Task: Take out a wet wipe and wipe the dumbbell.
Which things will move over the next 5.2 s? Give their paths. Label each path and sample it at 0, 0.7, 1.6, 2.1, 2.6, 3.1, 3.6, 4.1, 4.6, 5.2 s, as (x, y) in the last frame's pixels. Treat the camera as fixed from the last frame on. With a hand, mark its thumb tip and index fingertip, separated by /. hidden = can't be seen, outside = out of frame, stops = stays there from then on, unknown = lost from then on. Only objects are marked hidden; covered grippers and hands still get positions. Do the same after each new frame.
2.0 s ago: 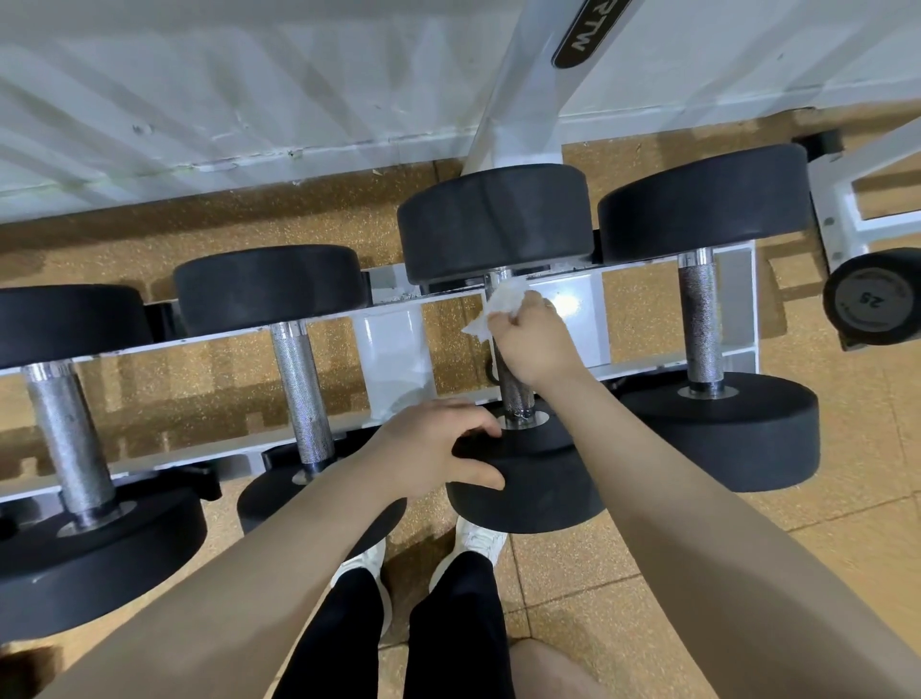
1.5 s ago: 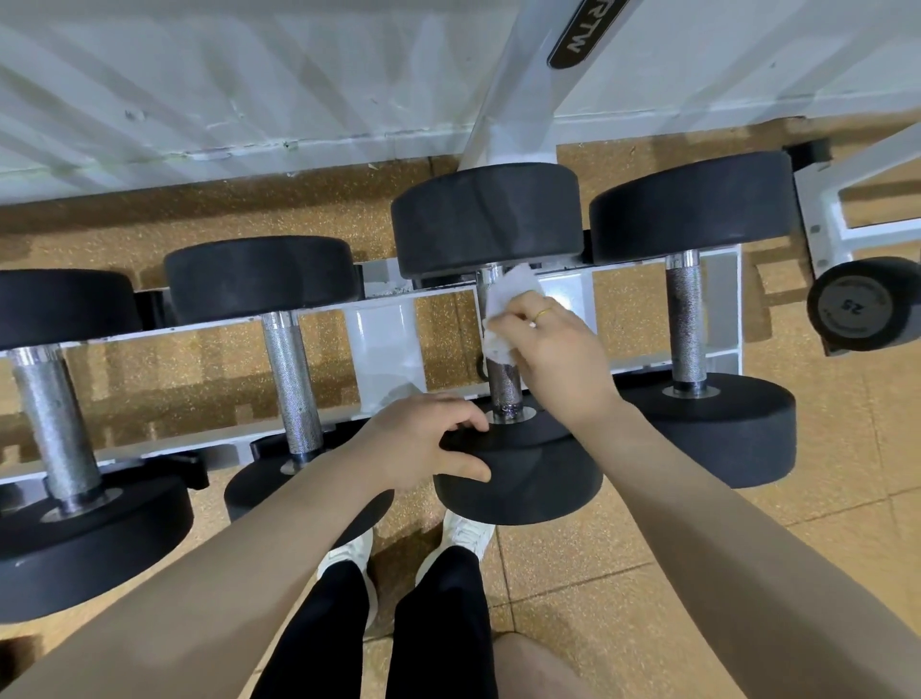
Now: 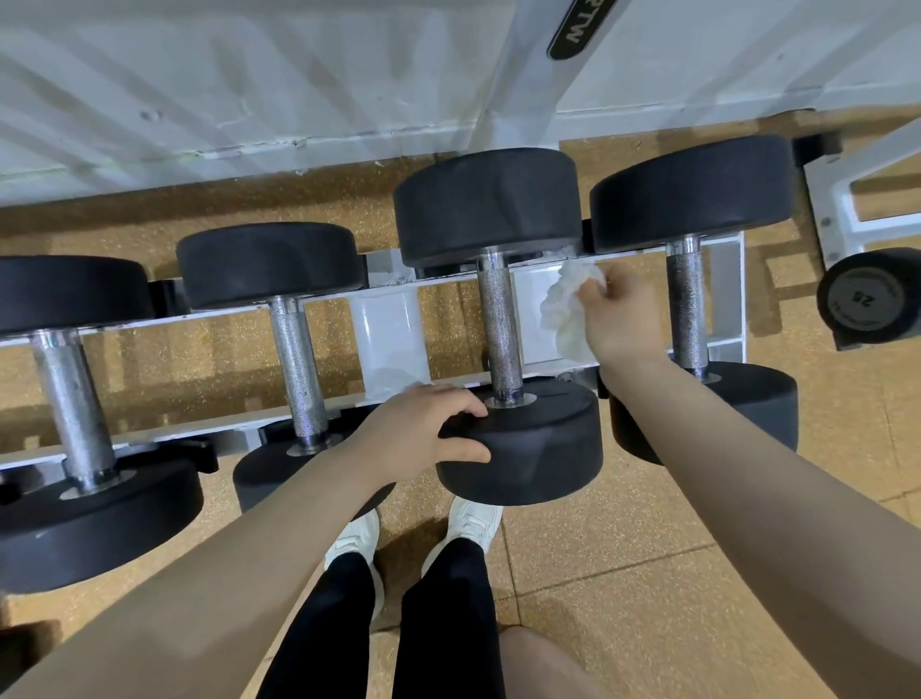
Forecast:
white wet wipe: (570, 307) (523, 307) (495, 351) (493, 352) (472, 301) (458, 319) (441, 340) (314, 437) (317, 455) (289, 445)
left hand: (492, 448)/(493, 407) (493, 449)/(491, 407) (493, 448)/(491, 406) (493, 446)/(489, 405) (494, 447)/(490, 405) (493, 445)/(490, 401) (386, 362)/(407, 348) (322, 429)/(315, 431) (291, 442)/(322, 432) (230, 418)/(265, 403)
right hand: (590, 285)/(577, 288) (532, 312)/(515, 289) (493, 357)/(515, 361) (492, 358)/(524, 361) (523, 298)/(473, 268) (491, 385)/(490, 395) (450, 310)/(426, 318) (291, 437)/(291, 405) (338, 486)/(335, 467) (302, 465)/(308, 462)

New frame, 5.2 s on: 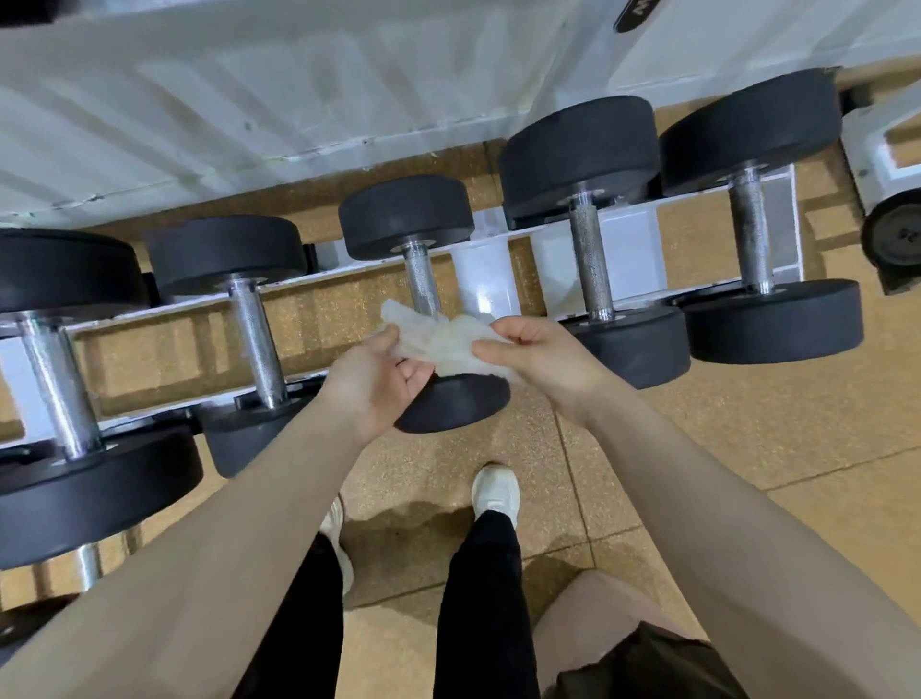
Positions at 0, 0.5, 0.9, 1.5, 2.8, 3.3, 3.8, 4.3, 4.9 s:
white wet wipe: (448, 343) (441, 330) (455, 359) (422, 370) (437, 353) (465, 301) (475, 286) (453, 317) (452, 318)
left hand: (400, 326)/(418, 320) (381, 316)/(400, 317) (444, 328)/(450, 330) (395, 327)/(409, 341) (437, 301)/(449, 302) (440, 320)/(440, 320) (443, 346)/(424, 318) (435, 363)/(420, 311) (434, 360)/(420, 307)
right hand: (468, 348)/(467, 352) (454, 328)/(440, 313) (477, 297)/(439, 333) (464, 350)/(491, 313) (443, 321)/(428, 296) (480, 271)/(462, 281) (490, 274)/(472, 262) (464, 306)/(433, 301) (458, 314)/(433, 309)

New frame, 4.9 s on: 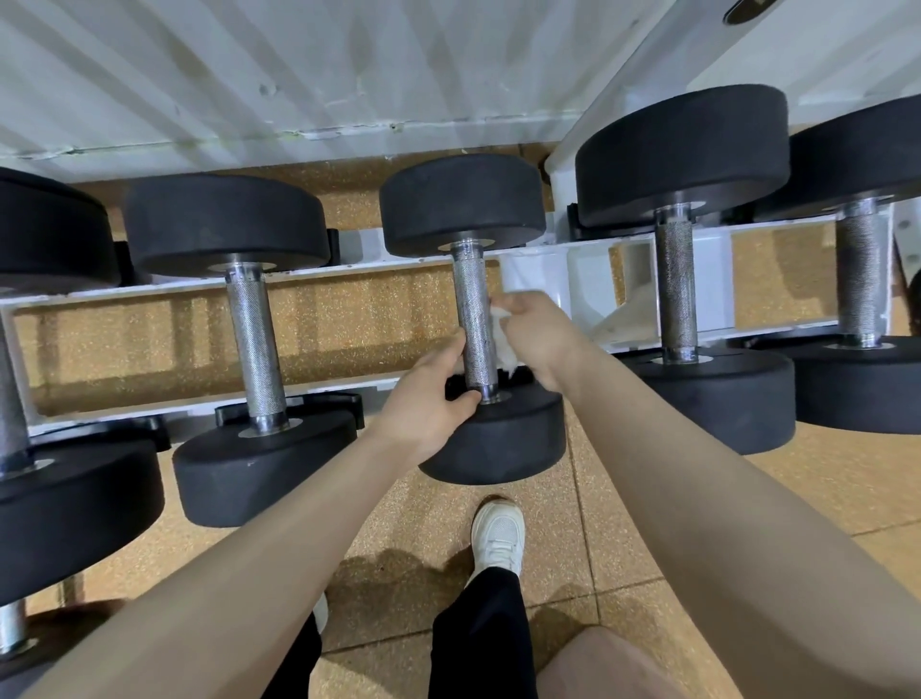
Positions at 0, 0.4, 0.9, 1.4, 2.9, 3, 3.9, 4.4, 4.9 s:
white wet wipe: (502, 337) (507, 368) (490, 345) (457, 293) (496, 342) (533, 317) (495, 284) (490, 295) (505, 367)
left hand: (481, 388)/(467, 320) (476, 391)/(462, 323) (478, 391)/(461, 326) (461, 394)/(450, 359) (479, 419)/(437, 334) (478, 419)/(454, 337) (475, 419)/(470, 366) (470, 419)/(466, 391) (470, 419)/(466, 386)
right hand: (512, 333)/(479, 324) (516, 356)/(485, 365) (535, 372)/(473, 356) (476, 330)/(442, 323) (525, 321)/(473, 325) (557, 305)/(521, 294) (488, 283)/(459, 260) (492, 299)/(449, 272) (512, 372)/(483, 372)

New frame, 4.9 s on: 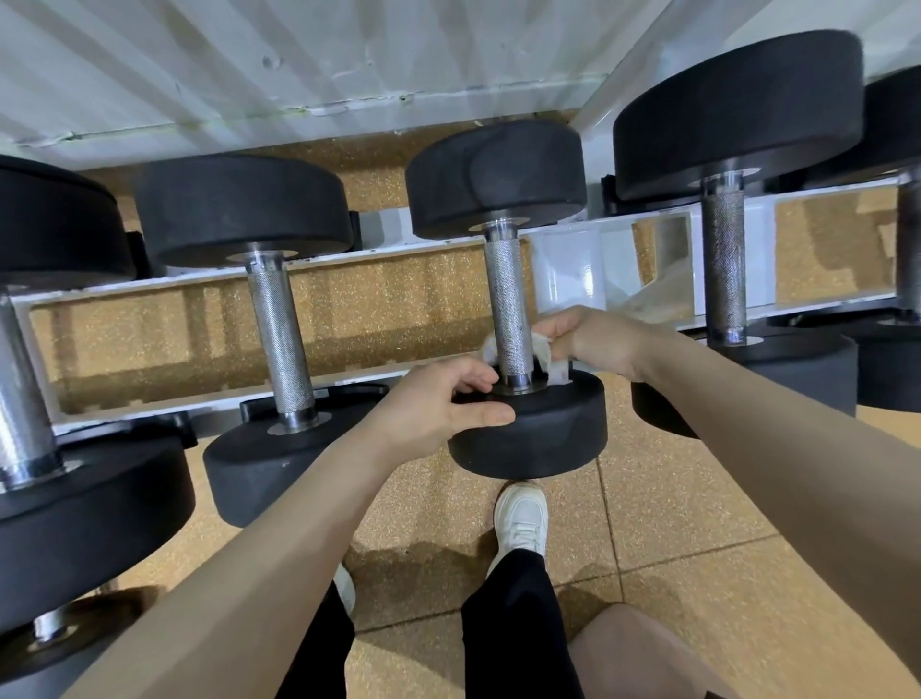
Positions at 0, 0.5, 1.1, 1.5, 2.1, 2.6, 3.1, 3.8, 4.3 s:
white wet wipe: (540, 353) (531, 290) (521, 267) (531, 304) hidden hidden (494, 296) (550, 348) (503, 308)
left hand: (510, 410)/(502, 375) (508, 409)/(500, 379) (508, 405)/(497, 376) (508, 404)/(494, 375) (507, 405)/(493, 373) (506, 407)/(492, 375) (503, 402)/(492, 374) (501, 404)/(492, 379) (505, 403)/(483, 372)
right hand: (548, 358)/(516, 358) (543, 280)/(516, 286) (524, 252)/(514, 246) (553, 379)/(520, 381) (546, 377)/(515, 379) (516, 347)/(491, 350) (509, 284)/(484, 282) (550, 350)/(538, 347) (520, 305)/(500, 300)

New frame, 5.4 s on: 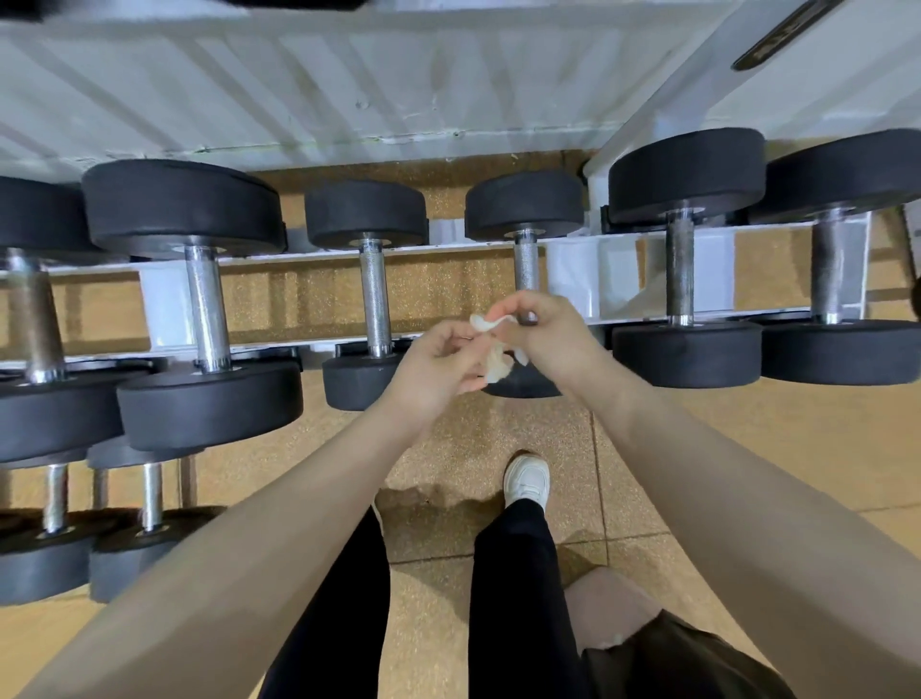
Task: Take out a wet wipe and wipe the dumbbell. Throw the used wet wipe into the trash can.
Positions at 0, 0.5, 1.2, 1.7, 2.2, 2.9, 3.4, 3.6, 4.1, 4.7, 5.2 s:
white wet wipe: (497, 347) (327, 344) (552, 637) outside hidden hidden hidden hidden hidden hidden hidden
left hand: (488, 337)/(489, 334) (319, 342)/(324, 333) (543, 592)/(549, 608) outside outside outside outside outside outside outside outside
right hand: (493, 324)/(484, 321) (341, 339)/(335, 297) (554, 630)/(554, 618) outside outside outside outside outside outside outside outside

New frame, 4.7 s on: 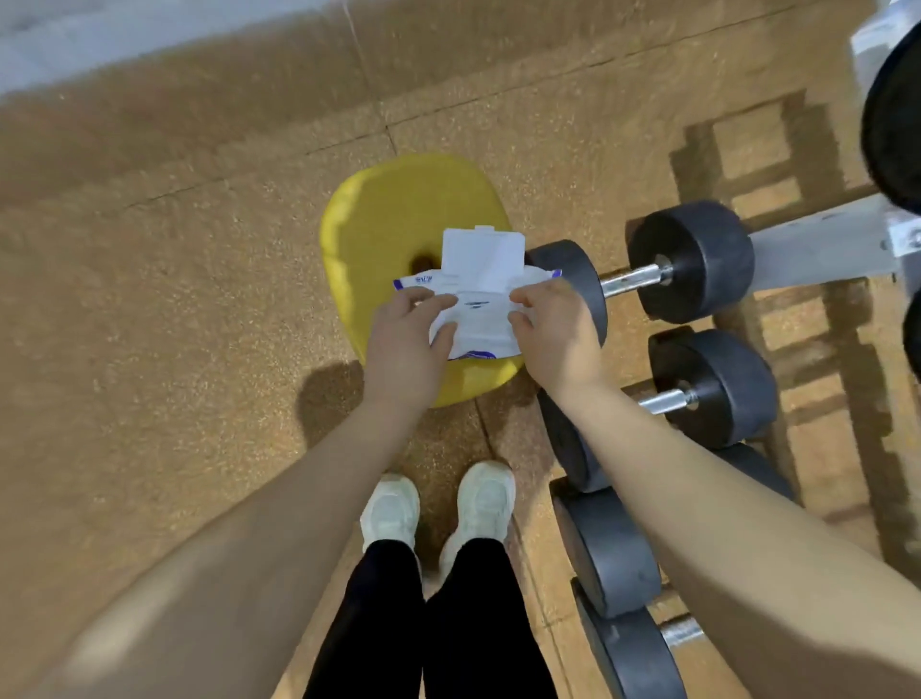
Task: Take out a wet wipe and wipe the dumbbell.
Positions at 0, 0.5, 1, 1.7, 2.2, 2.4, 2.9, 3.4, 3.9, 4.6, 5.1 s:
white and blue wet wipe pack: (479, 306) (480, 311) (483, 313) (476, 313) (477, 317) (482, 323) (474, 321) (453, 316) (453, 316) (453, 311) (463, 312)
white wet wipe: hidden hidden hidden hidden hidden hidden hidden (451, 306) (450, 305) (471, 298) (494, 295)
left hand: (447, 322)/(447, 301) (467, 328)/(459, 302) (472, 305)/(464, 296) (461, 293)/(457, 294) (461, 297)/(458, 298) (465, 304)/(460, 308) (457, 304)/(452, 312) (424, 295)/(419, 299) (422, 296)/(419, 298) (448, 302)/(443, 304) (435, 299)/(431, 302)
right hand: (515, 303)/(517, 286) (496, 332)/(495, 310) (487, 295)/(498, 305) (511, 331)/(501, 332) (497, 306)/(500, 320) (502, 315)/(500, 320) (501, 329)/(498, 328) (478, 303)/(471, 302) (470, 299)/(471, 305) (488, 284)/(487, 299) (526, 280)/(511, 283)

